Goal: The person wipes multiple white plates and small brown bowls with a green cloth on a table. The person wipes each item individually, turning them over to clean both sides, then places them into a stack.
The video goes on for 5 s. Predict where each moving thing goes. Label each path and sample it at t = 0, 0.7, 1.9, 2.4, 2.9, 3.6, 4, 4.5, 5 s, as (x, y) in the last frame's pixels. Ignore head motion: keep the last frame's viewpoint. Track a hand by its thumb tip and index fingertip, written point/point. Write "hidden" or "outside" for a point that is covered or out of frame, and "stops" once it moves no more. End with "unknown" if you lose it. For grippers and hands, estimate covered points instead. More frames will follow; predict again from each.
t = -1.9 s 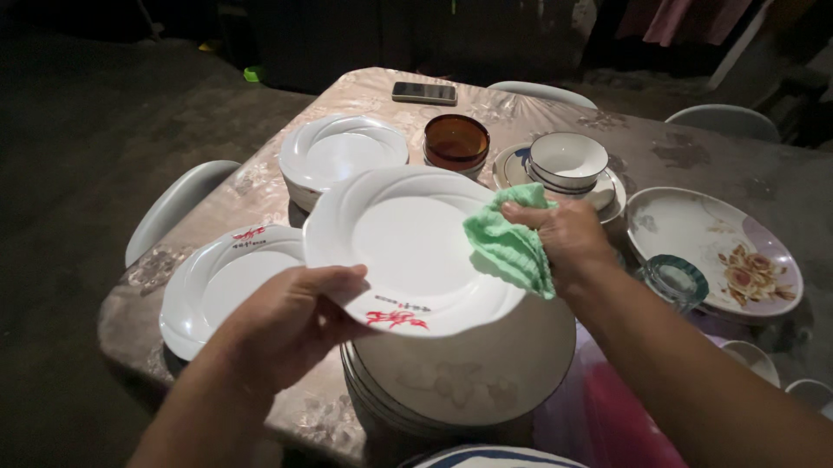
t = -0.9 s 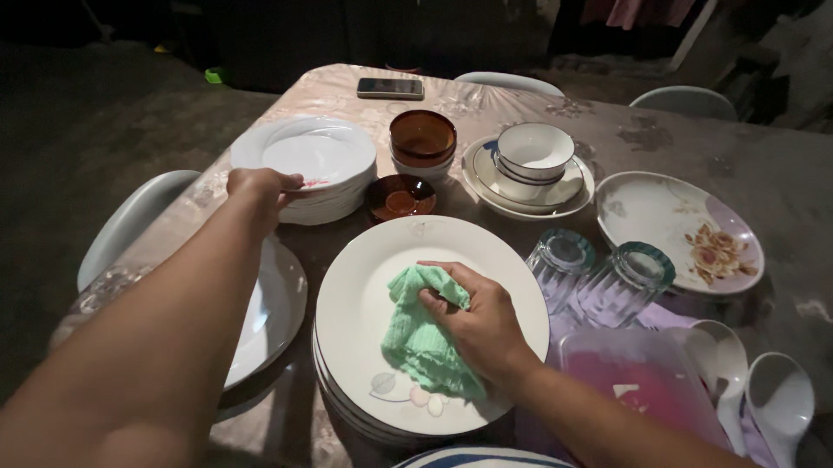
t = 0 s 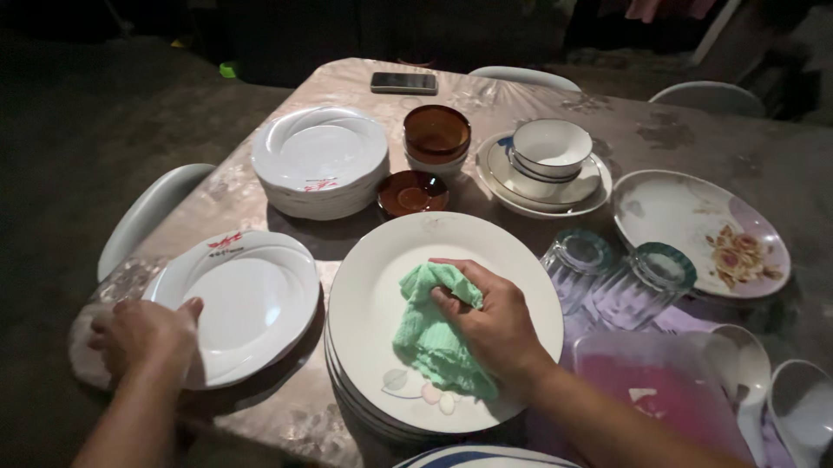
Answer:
green cloth: (439, 330) (437, 334) (368, 294) (370, 237) (403, 206) (398, 255) (407, 192) (392, 207) (386, 276)
white plate with red logo: (237, 307) (206, 308) (430, 318) (463, 334) (462, 336) (444, 320) (457, 327) (458, 321) (434, 304)
left hand: (198, 309)/(134, 325) (147, 304)/(135, 311) (319, 238)/(363, 248) (357, 233)/(404, 264) (366, 237)/(414, 258) (340, 227)/(386, 249) (351, 236)/(396, 260) (349, 238)/(393, 267) (323, 234)/(367, 245)
right hand: (432, 293)/(430, 269) (433, 298)/(429, 273) (373, 335)/(371, 253) (388, 274)/(380, 204) (411, 231)/(414, 166) (405, 279)/(397, 229) (406, 202)/(412, 158) (398, 227)/(391, 178) (402, 297)/(381, 242)

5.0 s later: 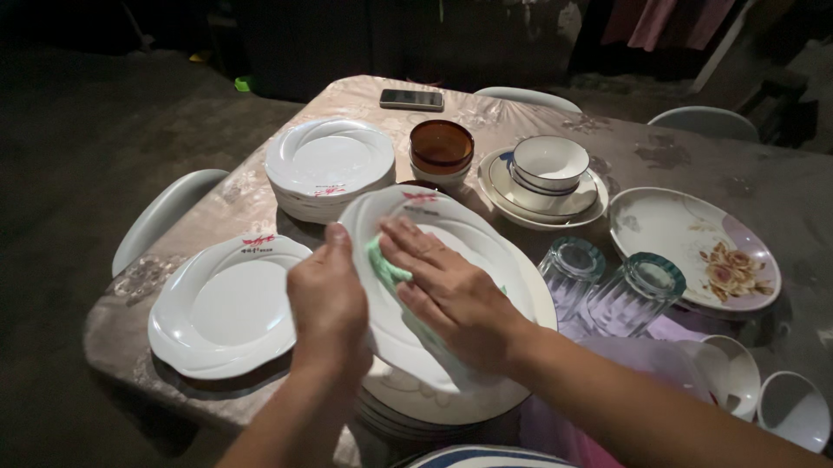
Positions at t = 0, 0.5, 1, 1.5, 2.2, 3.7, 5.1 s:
green cloth: (391, 269) (414, 264) (369, 280) (437, 225) (399, 201) (546, 239) (477, 224)
white plate with red logo: (436, 286) (413, 275) (413, 270) (427, 280) (466, 318) (449, 279) (449, 290)
left hand: (333, 229)/(373, 242) (313, 220)/(356, 234) (305, 215)/(347, 226) (327, 213)/(370, 228) (375, 231)/(413, 247) (363, 231)/(383, 247) (332, 220)/(377, 249)
right hand: (405, 289)/(387, 238) (422, 281)/(411, 237) (387, 308)/(362, 272) (439, 232)/(431, 186) (402, 214)/(393, 174) (499, 208)/(495, 209) (454, 187)/(455, 177)

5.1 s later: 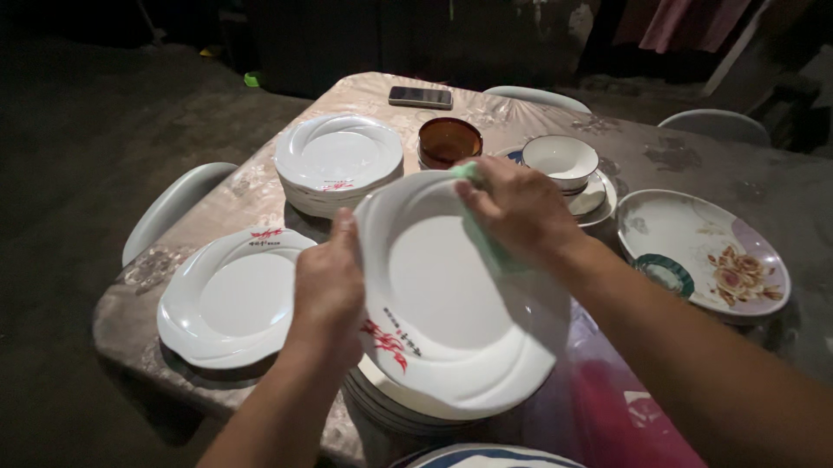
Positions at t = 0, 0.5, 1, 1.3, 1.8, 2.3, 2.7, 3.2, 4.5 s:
green cloth: (484, 221) (490, 261) (567, 189) (498, 150) (444, 167) (483, 202) (464, 240) (472, 203) (540, 233)
white plate with red logo: (456, 286) (405, 231) (455, 201) (473, 163) (475, 265) (432, 245) (407, 233) (449, 275) (453, 298)
left hand: (341, 214)/(384, 244) (292, 252)/(338, 257) (466, 251)/(470, 223) (444, 177)/(465, 186) (394, 198)/(446, 211) (313, 206)/(366, 207) (304, 190)/(350, 196) (373, 179)/(410, 204) (384, 232)/(392, 248)
right hand: (462, 184)/(463, 174) (489, 226)/(480, 233) (573, 135)/(546, 155) (501, 100)/(500, 105) (443, 159)/(446, 108) (486, 174)/(487, 206) (470, 217)/(479, 176) (431, 163)/(425, 147) (485, 199)/(488, 206)

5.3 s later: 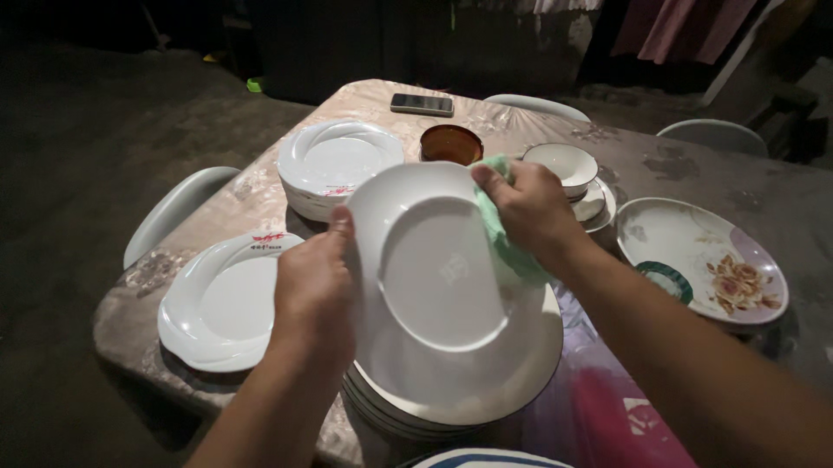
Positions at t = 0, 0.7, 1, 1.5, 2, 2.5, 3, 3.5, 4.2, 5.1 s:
green cloth: (502, 221) (430, 275) (379, 229) (493, 218) (541, 220) (497, 209) (397, 314) (386, 277) (493, 230) (435, 337)
white plate with red logo: (442, 279) (390, 219) (431, 238) (412, 236) (447, 273) (432, 256) (411, 240) (425, 244) (430, 266) (394, 237)
left hand: (337, 207)/(371, 247) (284, 209)/(316, 212) (323, 199)/(372, 203) (291, 214)/(340, 216) (369, 212)/(386, 231) (316, 217)/(357, 222) (282, 211)/(349, 222) (300, 211)/(374, 223) (294, 215)/(354, 234) (292, 182)/(362, 167)
right hand: (476, 161)/(483, 195) (426, 250)/(434, 200) (370, 211)/(364, 158) (478, 167)/(474, 194) (504, 175)/(499, 187) (476, 173)/(468, 170) (386, 283)/(378, 216) (365, 222)/(361, 173) (466, 177)/(464, 200) (417, 329)/(393, 286)

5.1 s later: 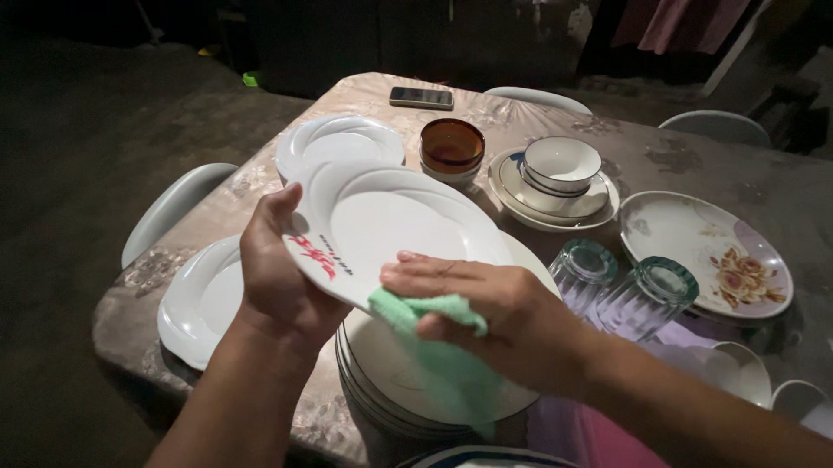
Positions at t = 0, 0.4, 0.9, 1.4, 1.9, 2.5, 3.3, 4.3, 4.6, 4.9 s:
green cloth: (442, 341) (459, 252) (432, 308) (497, 259) (492, 243) (443, 304) (447, 302) (446, 307) (447, 287) (474, 269)
white plate with red logo: (397, 237) (452, 299) (391, 267) (380, 265) (387, 241) (360, 148) (375, 126) (353, 147) stops
white plate with red logo: (215, 299) (215, 299) (215, 299) (215, 299) (215, 299) (215, 299) (215, 299) (290, 280) (258, 227) (294, 218)
left hand: (292, 182)/(363, 166) (378, 227)/(435, 215) (310, 221)/(360, 200) (294, 240)/(339, 211) (343, 266)/(354, 283) (320, 185)/(330, 193) (327, 177)/(311, 201) (187, 304)/(166, 318) (110, 231)/(124, 260) (126, 180)/(172, 225)
right hand: (423, 332)/(397, 288) (438, 199)/(452, 160) (408, 272)/(408, 221) (469, 224)/(469, 236) (490, 204)/(481, 207) (466, 300)/(440, 242) (469, 300)/(442, 244) (467, 306)/(440, 249) (440, 318)/(434, 271) (472, 245)/(463, 221)

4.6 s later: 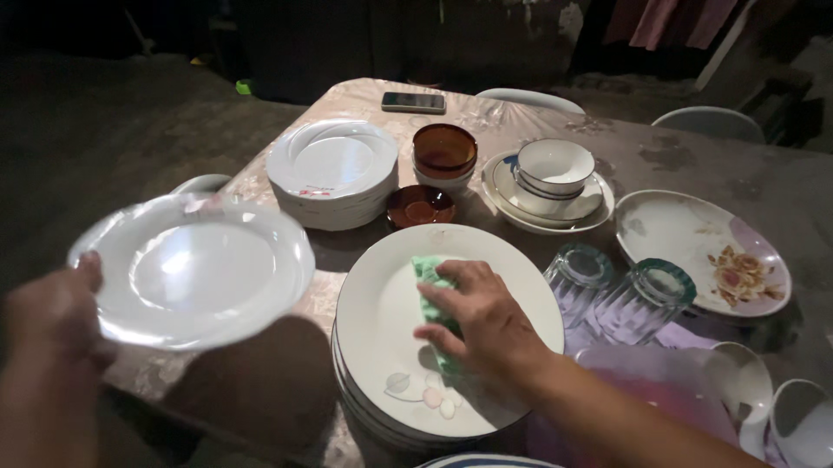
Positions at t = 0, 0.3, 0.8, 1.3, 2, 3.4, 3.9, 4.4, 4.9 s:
green cloth: (436, 299) (464, 280) (412, 282) (414, 249) (460, 232) (476, 237) (440, 257) (415, 282) (371, 263)
white plate with red logo: (193, 269) (240, 254) (450, 293) (462, 313) (481, 326) (428, 283) (443, 296) (434, 296) (446, 307)
left hand: (89, 252)/(106, 281) (101, 201)/(150, 245) (339, 232)/(387, 236) (364, 239)/(410, 257) (381, 228)/(416, 247) (320, 224)/(368, 243) (321, 244)/(375, 250) (316, 244)/(367, 256) (328, 247)/(376, 266)
right hand: (430, 330)/(422, 283) (460, 255)/(451, 230) (412, 259)/(394, 205) (414, 249)/(417, 191) (431, 186)/(447, 196) (471, 207)/(501, 154) (415, 264)/(423, 213) (399, 294)/(392, 234) (374, 279)/(364, 215)

